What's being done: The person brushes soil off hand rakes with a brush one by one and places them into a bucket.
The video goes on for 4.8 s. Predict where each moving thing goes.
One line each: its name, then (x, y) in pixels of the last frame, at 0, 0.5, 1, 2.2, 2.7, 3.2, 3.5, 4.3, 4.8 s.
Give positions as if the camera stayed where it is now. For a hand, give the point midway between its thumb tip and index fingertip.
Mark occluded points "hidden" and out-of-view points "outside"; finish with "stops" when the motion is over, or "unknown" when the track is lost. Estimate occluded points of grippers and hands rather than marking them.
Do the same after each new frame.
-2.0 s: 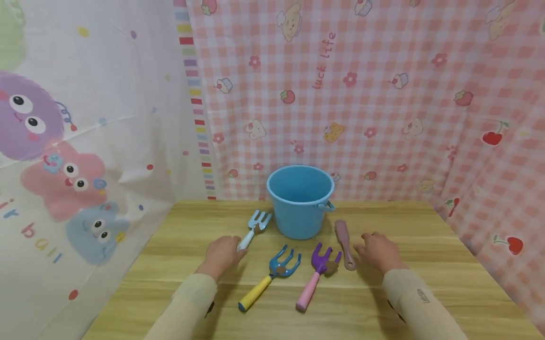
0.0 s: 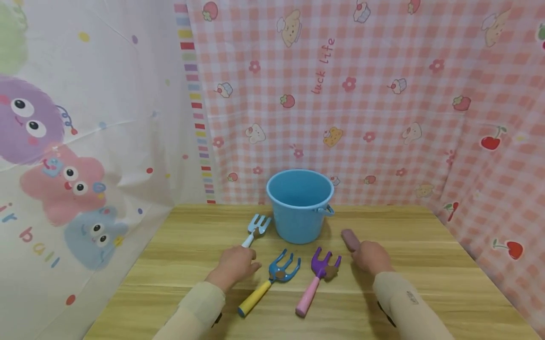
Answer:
pink scrub brush: (355, 246) (367, 244) (369, 244) (371, 250) (369, 257) (361, 258) (361, 261) (342, 261) (325, 261)
blue hand rake with yellow handle: (270, 282) (270, 282) (270, 282) (270, 282) (271, 282) (270, 282) (271, 281) (267, 275) (271, 271)
left hand: (255, 262) (255, 263) (255, 265) (269, 277) (268, 284) (264, 288) (262, 285) (261, 278) (264, 271)
right hand: (353, 251) (366, 248) (370, 250) (370, 256) (368, 263) (363, 264) (360, 264) (344, 266) (324, 265)

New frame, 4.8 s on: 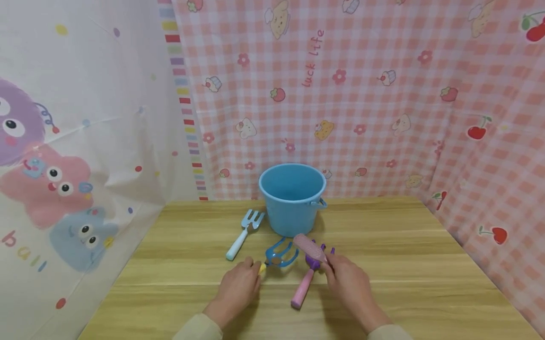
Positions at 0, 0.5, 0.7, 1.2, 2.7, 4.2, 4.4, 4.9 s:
pink scrub brush: (318, 254) (302, 262) (302, 263) (304, 262) (299, 261) (303, 259) (305, 256) (299, 262)
right hand: (318, 258) (303, 264) (302, 264) (306, 262) (299, 264) (306, 262) (306, 261) (299, 266)

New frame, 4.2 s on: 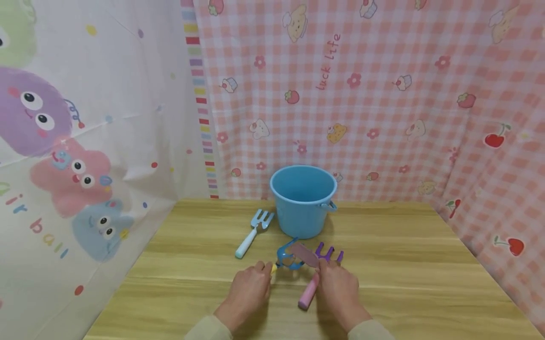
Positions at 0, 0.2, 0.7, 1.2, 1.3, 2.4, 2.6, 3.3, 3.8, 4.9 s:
pink scrub brush: (313, 261) (315, 258) (308, 263) (314, 260) (314, 260) (308, 264) (314, 261) (315, 261) (312, 260) (302, 266)
right hand: (316, 264) (315, 263) (309, 267) (315, 263) (315, 262) (309, 266) (315, 263) (317, 262) (312, 266) (303, 264)

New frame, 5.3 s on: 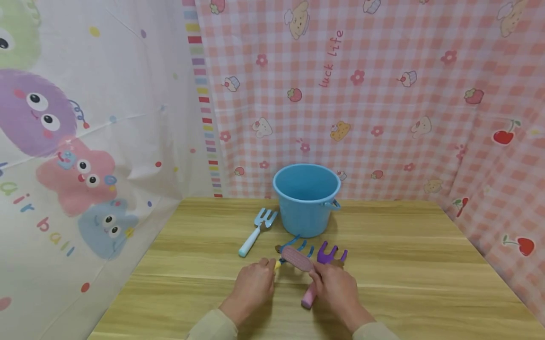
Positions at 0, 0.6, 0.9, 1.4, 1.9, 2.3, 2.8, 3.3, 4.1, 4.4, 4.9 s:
pink scrub brush: (307, 264) (307, 264) (311, 264) (311, 265) (310, 265) (311, 265) (314, 263) (310, 266) (308, 266) (312, 265) (320, 258)

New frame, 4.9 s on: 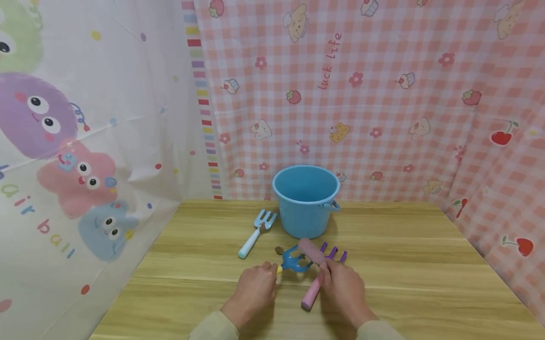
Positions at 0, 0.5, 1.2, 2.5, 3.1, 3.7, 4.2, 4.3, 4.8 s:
blue hand rake with yellow handle: (281, 268) (279, 264) (273, 261) (268, 254) (270, 252) (272, 256) (276, 262) stops
left hand: (273, 270) (271, 268) (266, 263) (260, 257) (263, 256) (262, 258) (264, 265) stops

